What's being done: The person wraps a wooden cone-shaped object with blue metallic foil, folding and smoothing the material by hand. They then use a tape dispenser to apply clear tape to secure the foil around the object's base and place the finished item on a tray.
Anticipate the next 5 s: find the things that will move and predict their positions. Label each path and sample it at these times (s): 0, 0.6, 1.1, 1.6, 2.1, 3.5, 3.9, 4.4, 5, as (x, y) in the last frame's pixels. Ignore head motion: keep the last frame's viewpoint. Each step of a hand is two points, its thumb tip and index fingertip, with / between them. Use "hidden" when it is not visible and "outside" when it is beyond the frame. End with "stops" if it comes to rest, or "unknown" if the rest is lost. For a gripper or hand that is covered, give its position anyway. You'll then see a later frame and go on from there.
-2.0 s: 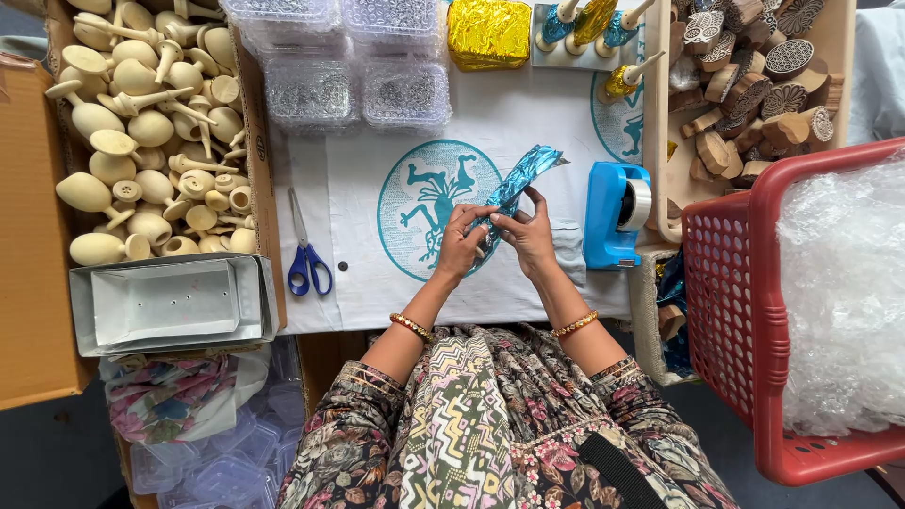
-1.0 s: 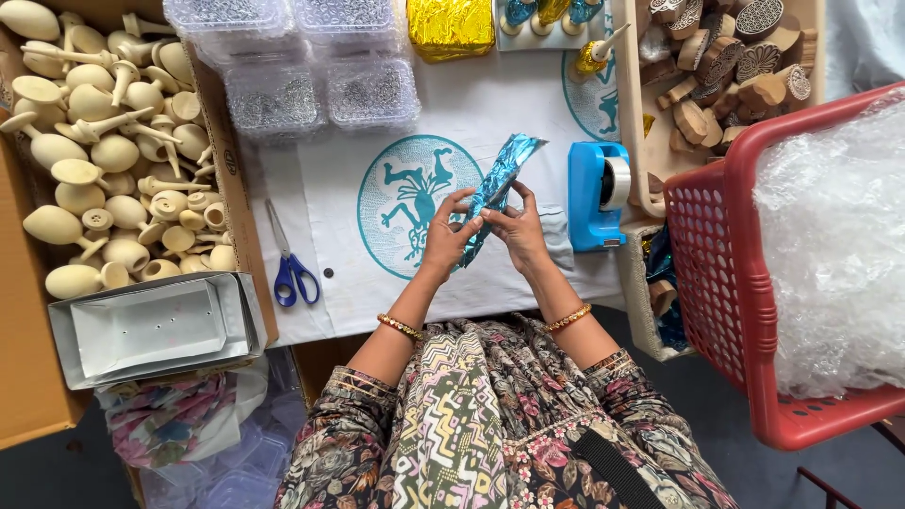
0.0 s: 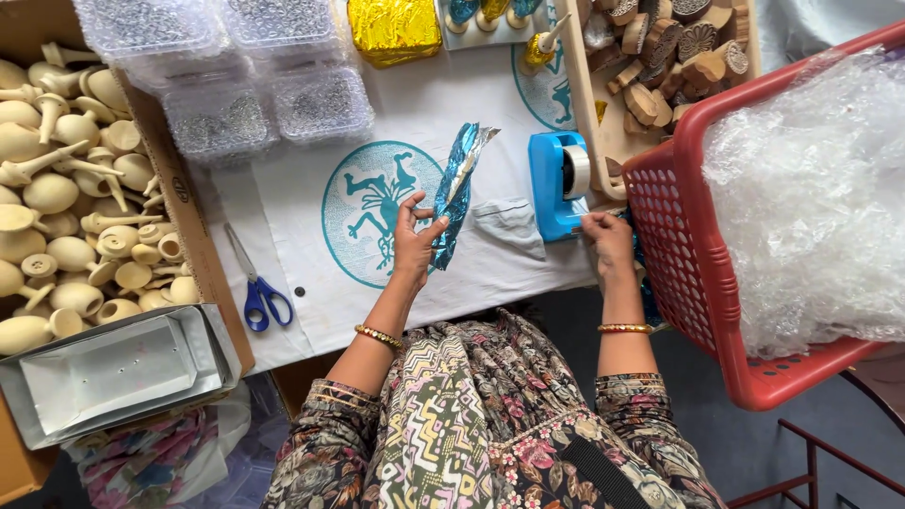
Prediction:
blue foil-wrapped wooden cone: (454, 195) (460, 194) (468, 192) (491, 195) (491, 198) (484, 211) (489, 216) (484, 190) (453, 189)
left hand: (448, 221)/(425, 194) (453, 218)/(431, 195) (458, 219)/(434, 194) (468, 232)/(446, 213) (463, 238)/(443, 218) (470, 247)/(446, 221) (478, 247)/(458, 220) (466, 229)/(450, 207) (445, 211)/(445, 205)
right hand: (582, 217)/(583, 218) (579, 235)/(601, 223) (569, 254)/(589, 245) (478, 235)/(473, 225) (466, 230)/(459, 220) (466, 237)/(464, 209) (471, 204)/(474, 188) (477, 225)/(494, 195) (464, 231)/(465, 198)

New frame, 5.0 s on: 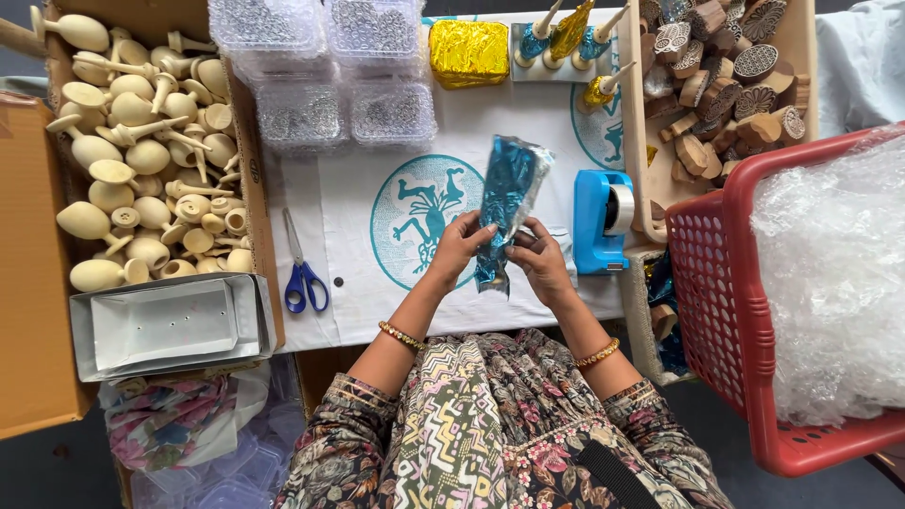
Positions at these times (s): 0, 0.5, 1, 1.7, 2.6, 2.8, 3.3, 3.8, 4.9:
blue foil-wrapped wooden cone: (505, 209) (463, 201) (463, 210) (473, 208) (478, 209) (475, 210) (470, 208) (480, 213) (494, 224)
left hand: (495, 229)/(495, 224) (471, 222)/(457, 211) (480, 240)/(470, 220) (474, 230)/(472, 208) (475, 227)/(474, 205) (471, 231)/(473, 205) (466, 212)/(471, 181) (479, 196)/(480, 196) (475, 219)/(483, 211)
right hand: (511, 249)/(515, 219) (482, 233)/(479, 206) (475, 237)/(477, 210) (479, 231)/(481, 213) (489, 227)/(499, 199) (478, 236)/(481, 209) (481, 231)/(484, 219) (473, 227)/(495, 211) (487, 229)/(495, 221)

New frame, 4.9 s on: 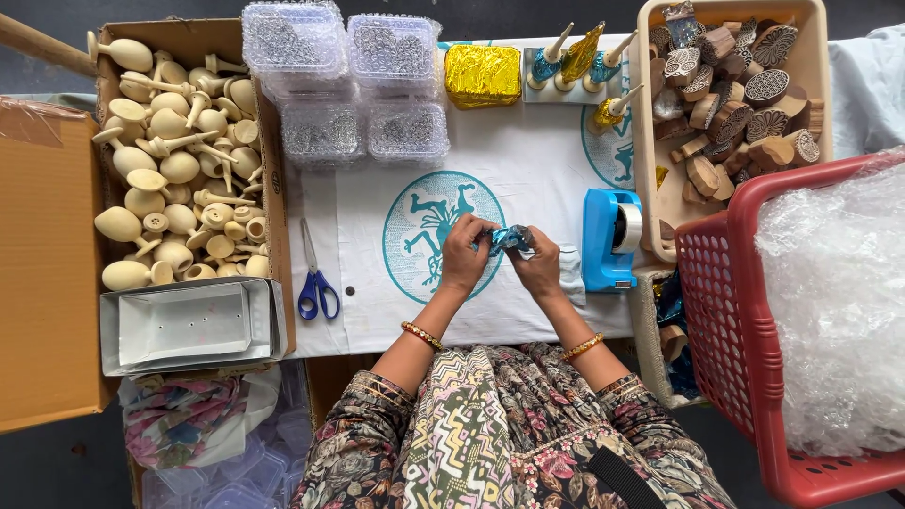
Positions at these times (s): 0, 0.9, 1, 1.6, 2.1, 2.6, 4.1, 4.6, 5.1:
blue foil-wrapped wooden cone: (508, 239) (501, 241) (500, 248) (493, 245) (483, 240) (493, 230) (501, 241) stops
left hand: (489, 234)/(497, 226) (493, 248)/(488, 228) (492, 251)/(488, 231) (495, 257)/(495, 229) (484, 245)/(491, 234) (484, 233)/(476, 230) (504, 243)/(507, 232) (500, 245)/(508, 232) (494, 245)/(501, 234)
right hand: (501, 244)/(509, 236) (497, 247)/(508, 243) (495, 252)/(511, 249) (506, 268)/(504, 245) (501, 260)/(503, 246) (500, 244)/(505, 237) (514, 241)/(514, 226) (513, 245)/(515, 238) (508, 247)/(509, 228)

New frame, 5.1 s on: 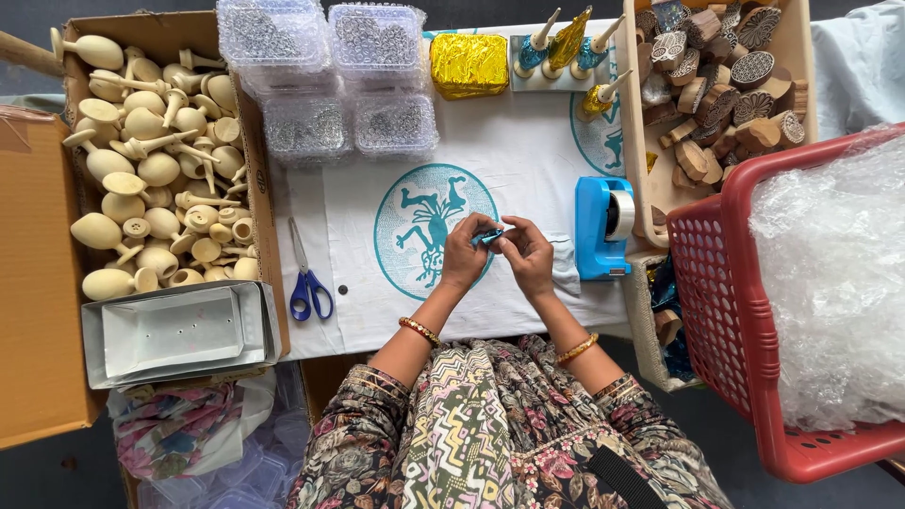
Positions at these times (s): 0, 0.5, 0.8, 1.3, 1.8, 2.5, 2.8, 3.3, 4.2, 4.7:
blue foil-wrapped wooden cone: (489, 238) (487, 226) (485, 222) (487, 222) (489, 219) (486, 224) stops
left hand: (487, 238)/(493, 226) (477, 227)/(489, 216) (482, 223)/(487, 213) (482, 223)/(486, 214) (480, 225)/(483, 216) (485, 226)/(487, 217) (490, 228)/(490, 219) (486, 226)/(491, 215) (482, 219)/(483, 207) (485, 222)/(488, 215)
right hand: (501, 240)/(501, 220) (489, 240)/(490, 206) (499, 219)/(494, 209) (502, 228)/(508, 203) (492, 227)/(498, 208) (502, 211)/(498, 211) (493, 209)/(490, 206) (487, 212)/(490, 204) (491, 222)/(491, 210) (493, 223)/(495, 216)

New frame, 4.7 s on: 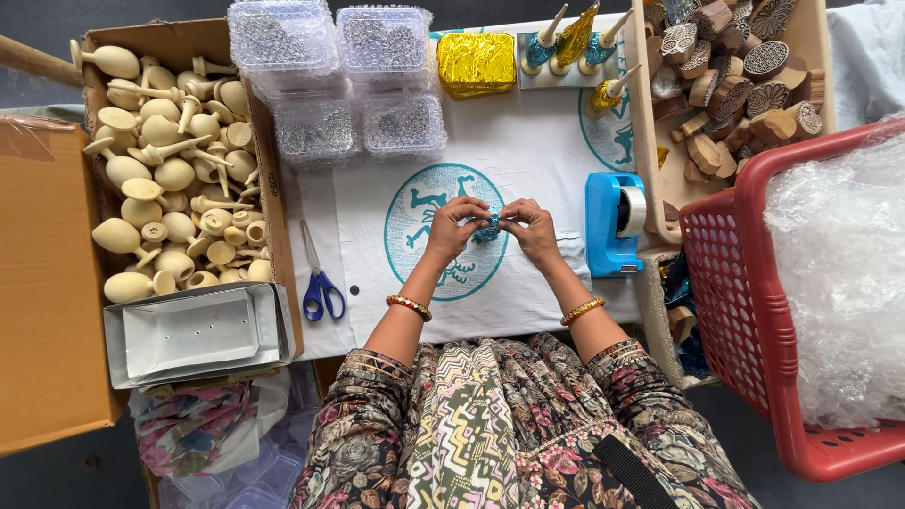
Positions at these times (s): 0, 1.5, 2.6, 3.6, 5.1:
blue foil-wrapped wooden cone: (488, 228) (481, 221) (498, 213) (503, 205) (490, 220)
left hand: (488, 224)/(491, 217) (477, 236)/(488, 194) (484, 212)/(482, 180) (503, 190)/(488, 183) (483, 223)/(487, 208)
right hand: (496, 224)/(498, 217) (491, 240)/(506, 203) (514, 233)/(534, 210) (492, 227)/(495, 209) (507, 221)/(501, 204)

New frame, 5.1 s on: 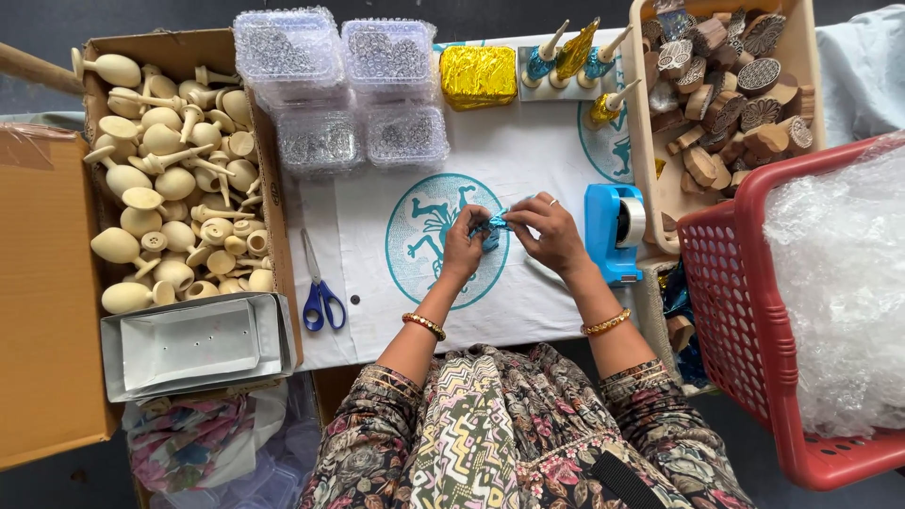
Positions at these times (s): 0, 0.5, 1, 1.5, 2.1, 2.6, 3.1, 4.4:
left hand: (484, 232)/(488, 217) (487, 234)/(489, 219) (489, 235)/(489, 215) (484, 235)/(488, 213) (491, 241)/(500, 213) (476, 230)/(500, 216) (491, 223)/(496, 223) (485, 252)/(491, 229)
right hand: (509, 230)/(503, 214) (506, 219)/(504, 212) (503, 222)/(499, 217) (506, 234)/(494, 222) (493, 241)/(498, 226) (489, 239)/(506, 218) (488, 241)/(500, 224) (490, 248)/(493, 230)

